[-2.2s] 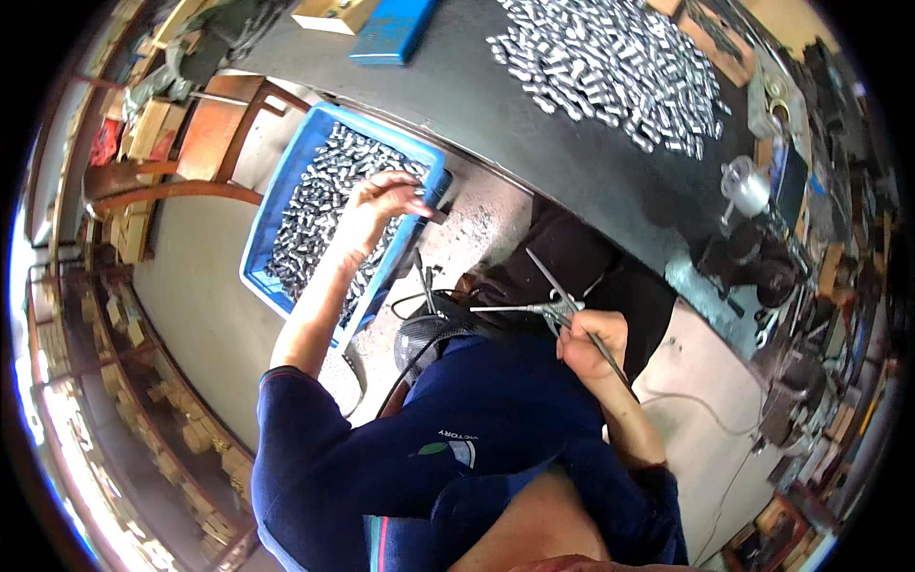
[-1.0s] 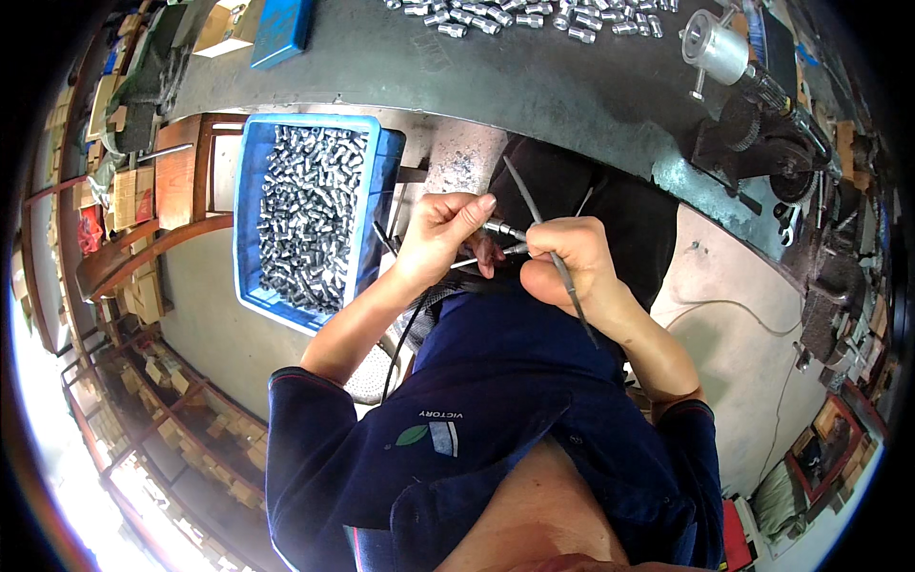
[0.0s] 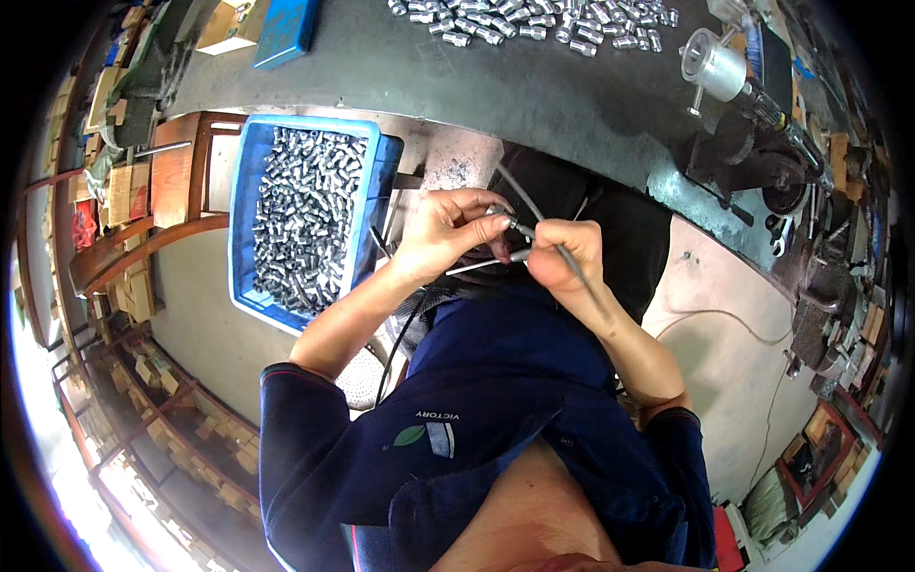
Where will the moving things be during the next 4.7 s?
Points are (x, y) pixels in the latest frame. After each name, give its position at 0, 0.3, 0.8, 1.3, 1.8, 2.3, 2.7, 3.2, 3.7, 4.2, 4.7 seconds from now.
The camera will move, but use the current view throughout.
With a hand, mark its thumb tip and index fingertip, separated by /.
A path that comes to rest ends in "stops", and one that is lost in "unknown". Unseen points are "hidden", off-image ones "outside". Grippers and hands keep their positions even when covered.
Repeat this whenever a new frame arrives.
long thin metal file: (558, 245) (574, 244) (560, 275) (537, 245) (561, 277) (565, 245) (590, 254) (560, 230) (560, 236) (557, 249) (562, 261)
short metal plug gauge: (525, 230) (527, 233) (529, 284) (531, 279) (533, 275) (546, 251) (544, 247) (541, 242) (539, 237) (529, 249) (520, 244)
small silver metal fitting: (499, 216) (499, 214) (457, 187) (495, 213) (472, 81) hidden hidden hidden hidden hidden hidden
small silver metal fitting: hidden hidden hidden hidden hidden hidden hidden hidden hidden (411, 183) (484, 231)
left hand: (506, 221)/(512, 213) (509, 222)/(515, 214) (457, 195)/(459, 169) (493, 224)/(502, 197) (488, 90)/(475, 73) (463, 72)/(476, 62) (540, 228)/(548, 232) (336, 150)/(342, 144) (338, 158)/(329, 155) (393, 180)/(412, 169) (467, 201)/(488, 237)
right hand: (530, 257)/(559, 261) (534, 251)/(557, 264) (555, 305)/(587, 311) (509, 247)/(522, 258) (544, 296)/(571, 302) (556, 264)/(580, 280) (542, 241)/(569, 264) (563, 246)/(582, 263) (555, 251)/(576, 268) (535, 272)/(566, 280) (532, 277)/(564, 272)

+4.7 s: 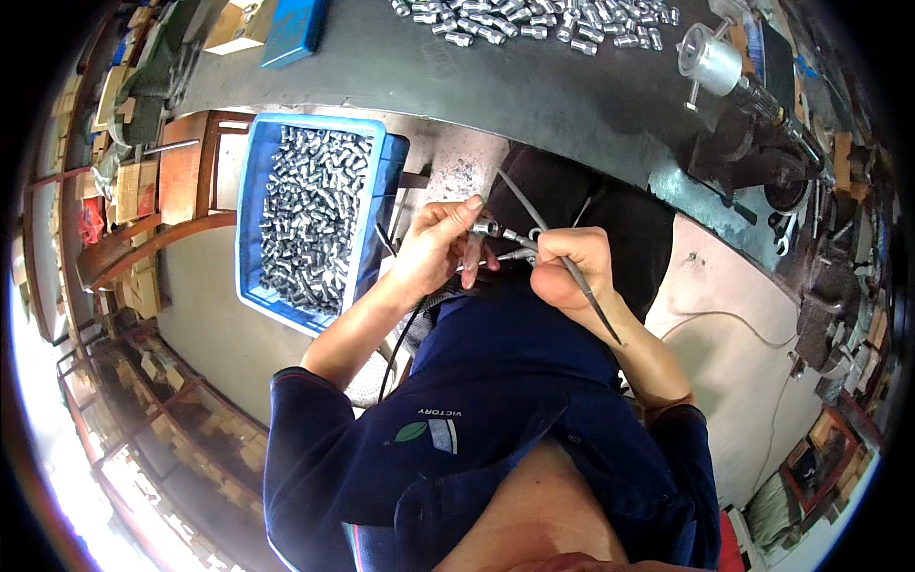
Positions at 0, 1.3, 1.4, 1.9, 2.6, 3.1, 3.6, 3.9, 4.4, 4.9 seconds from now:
long thin metal file: (563, 257) (557, 288) (553, 282) (568, 256) (586, 270) (566, 257) (566, 259) (566, 264) (569, 266) (562, 259)
short metal plug gauge: (522, 240) (521, 292) (517, 288) (534, 252) (563, 270) (544, 262) (545, 265) (545, 269) (540, 266) (521, 245)
small silver metal fitting: (486, 227) (468, 199) (468, 202) (482, 175) hidden hidden hidden hidden hidden hidden
small silver metal fitting: hidden hidden hidden hidden hidden hidden hidden hidden (402, 172) (482, 224)
left hand: (470, 198)/(490, 234) (469, 206)/(470, 189) (467, 206)/(472, 189) (482, 183)/(482, 163) (383, 35)/(382, 29) (310, 169)/(302, 160) (326, 170)/(315, 175) (293, 164)/(302, 163) (423, 167)/(423, 166) (473, 206)/(491, 217)
right hand: (533, 273)/(565, 268) (546, 318)/(581, 312) (541, 312)/(576, 308) (553, 277)/(581, 280) (567, 286)/(593, 300) (545, 281)/(578, 291) (554, 280)/(569, 289) (552, 277)/(575, 296) (554, 277)/(581, 292) (540, 277)/(569, 276)

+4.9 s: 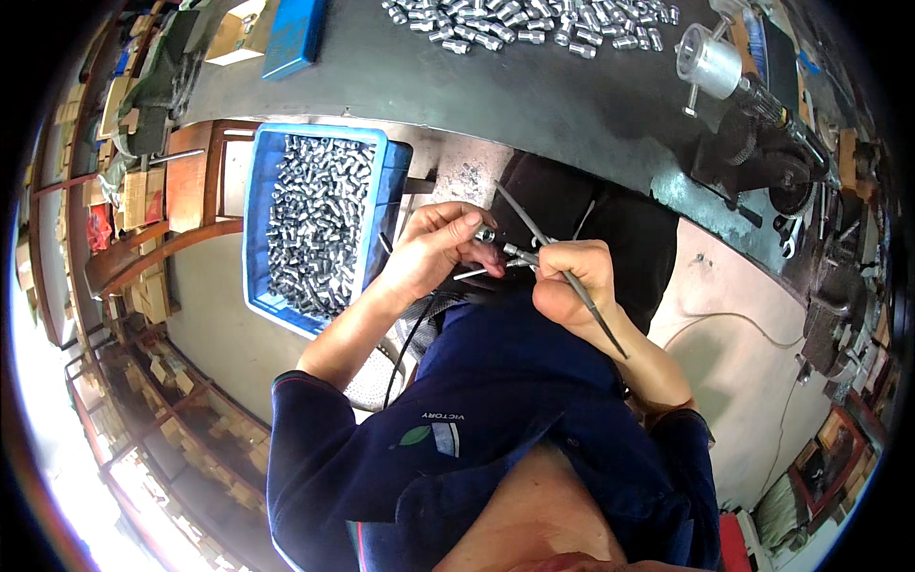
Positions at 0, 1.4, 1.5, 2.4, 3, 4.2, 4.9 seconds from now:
long thin metal file: (563, 267) (547, 289) (546, 279) (832, 152) (795, 101) (819, 150) (735, 408)
short metal plug gauge: (522, 255) (503, 280) (492, 256) (831, 112) (785, 81) hidden hidden
small silver metal fitting: (483, 233) (478, 219) (497, 226) (500, 69) (493, 67) (530, 56) hidden
left hand: (474, 215)/(492, 226) (482, 231)/(483, 207) (498, 240)/(503, 215) (509, 72)/(507, 59) (499, 70)/(495, 54) (524, 66)/(526, 49) (540, 66)/(531, 49)
right hand: (541, 286)/(570, 285) (524, 308)/(555, 305) (510, 283)/(539, 279) (824, 134)/(830, 144) (783, 100)/(792, 110) (812, 130)/(821, 144) (713, 423)/(723, 381)

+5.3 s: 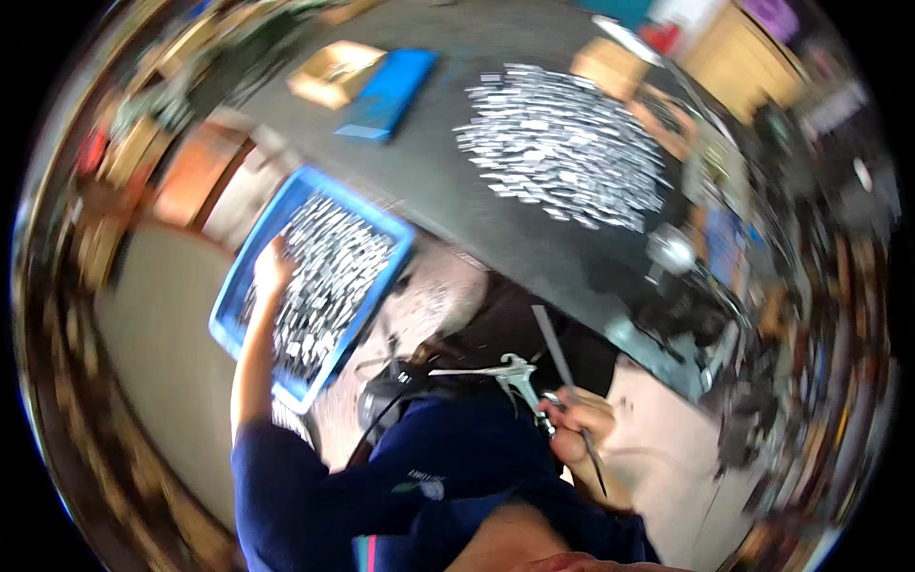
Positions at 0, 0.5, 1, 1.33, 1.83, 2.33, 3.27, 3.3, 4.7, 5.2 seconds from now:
long thin metal file: (570, 396) (540, 398) (536, 394) (551, 386) (540, 373) (527, 365) (558, 368) (561, 371) (538, 390) (516, 373)
short metal plug gauge: (552, 400) (524, 383) (512, 383) (534, 386) (516, 366) (501, 349) (533, 359) (533, 364) (514, 386) (499, 378)
small silver metal fitting: hidden hidden hidden (463, 314) (470, 327) (485, 336) (479, 307) (476, 305) hidden hidden
left hand: (297, 255)/(281, 235) (278, 253)/(269, 240) (299, 243)/(299, 241) (466, 327)/(465, 315) (467, 307)/(484, 331) (492, 320)/(496, 327) (488, 322)/(490, 309) (480, 317)/(482, 301) (554, 119)/(552, 95) (285, 272)/(284, 265)
right hand: (555, 417)/(576, 429) (521, 418)/(548, 425) (523, 406)/(539, 412) (537, 385)/(550, 411) (521, 379)/(542, 389) (510, 375)/(531, 374) (536, 377)/(555, 384) (539, 381)/(559, 388) (512, 405)/(542, 411) (507, 409)/(530, 403)

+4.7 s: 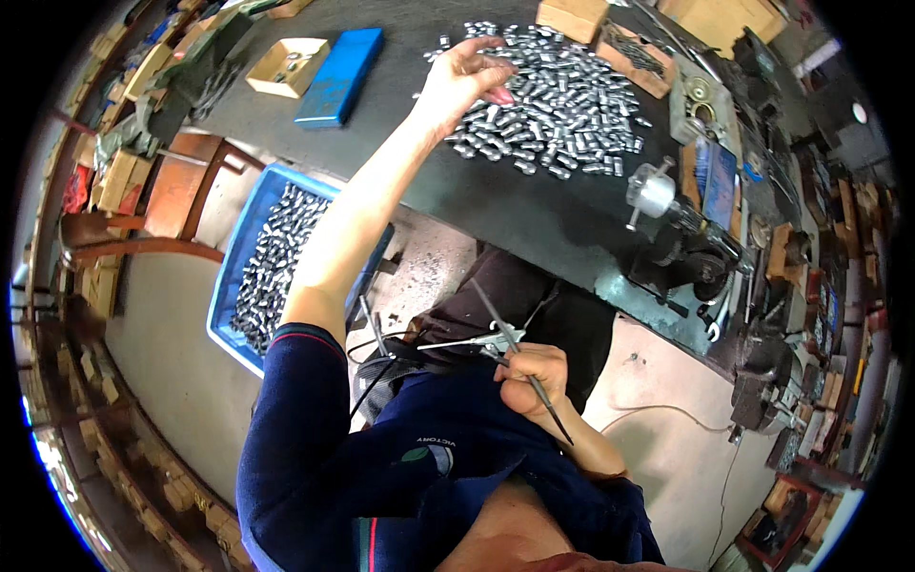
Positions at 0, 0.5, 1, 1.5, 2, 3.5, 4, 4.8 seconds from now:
long thin metal file: (523, 360) (495, 344) (509, 352) (524, 345) (506, 337) (513, 328) (539, 346) (511, 344)
short metal plug gauge: (497, 357) (479, 352) (488, 355) (492, 336) (477, 322) (485, 320) (516, 345) (490, 344)
small silver metal fitting: hidden hidden hidden (432, 287) (460, 313) (461, 260) hidden hidden
left hand: (509, 70)/(506, 46) (268, 267)/(267, 260) (282, 275)/(281, 268) (416, 288)/(433, 275) (459, 304)/(466, 309) (453, 263)/(464, 250) (505, 86)/(502, 56) (299, 279)/(297, 265)
right hand: (496, 378)/(531, 382) (486, 385)/(516, 374) (493, 363)/(517, 374) (500, 352)/(530, 358) (491, 350)/(513, 347) (503, 342)/(523, 343) (524, 358)/(542, 370) (486, 362)/(522, 364)

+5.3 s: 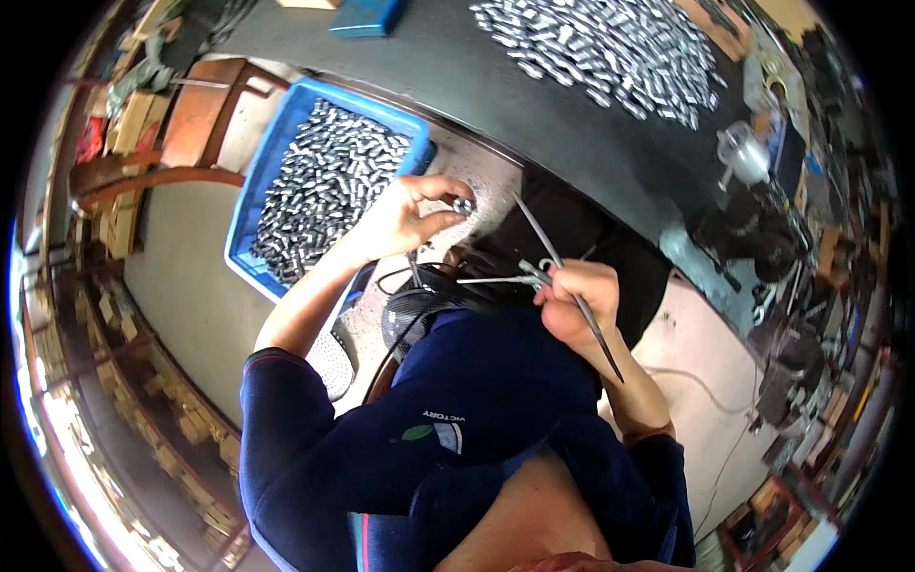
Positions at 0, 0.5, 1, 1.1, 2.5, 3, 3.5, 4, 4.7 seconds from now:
long thin metal file: (570, 286) (565, 280) (569, 281) (568, 281) (569, 272) (598, 294) (579, 287) (570, 290) (580, 283)
short metal plug gauge: (536, 272) (534, 262) (540, 267) (541, 266) (533, 259) (569, 289) (553, 285) (546, 288) (545, 264)
small silver metal fitting: (462, 206) (510, 245) (518, 251) (519, 248) (491, 185) hidden hidden hidden hidden
left hand: (459, 220)/(469, 201) (509, 264)/(529, 243) (522, 266)/(531, 252) (526, 260)/(531, 255) (496, 193)/(502, 176) outside (302, 201)/(304, 181) (310, 206)/(312, 193) (490, 201)/(510, 238)
right hand: (552, 297)/(579, 302) (541, 295)/(563, 291) (548, 290)/(570, 293) (547, 290)/(571, 294) (549, 278)/(571, 289) (580, 308)/(598, 325) (561, 314)/(584, 316) (548, 312)/(581, 317) (558, 292)/(585, 295)

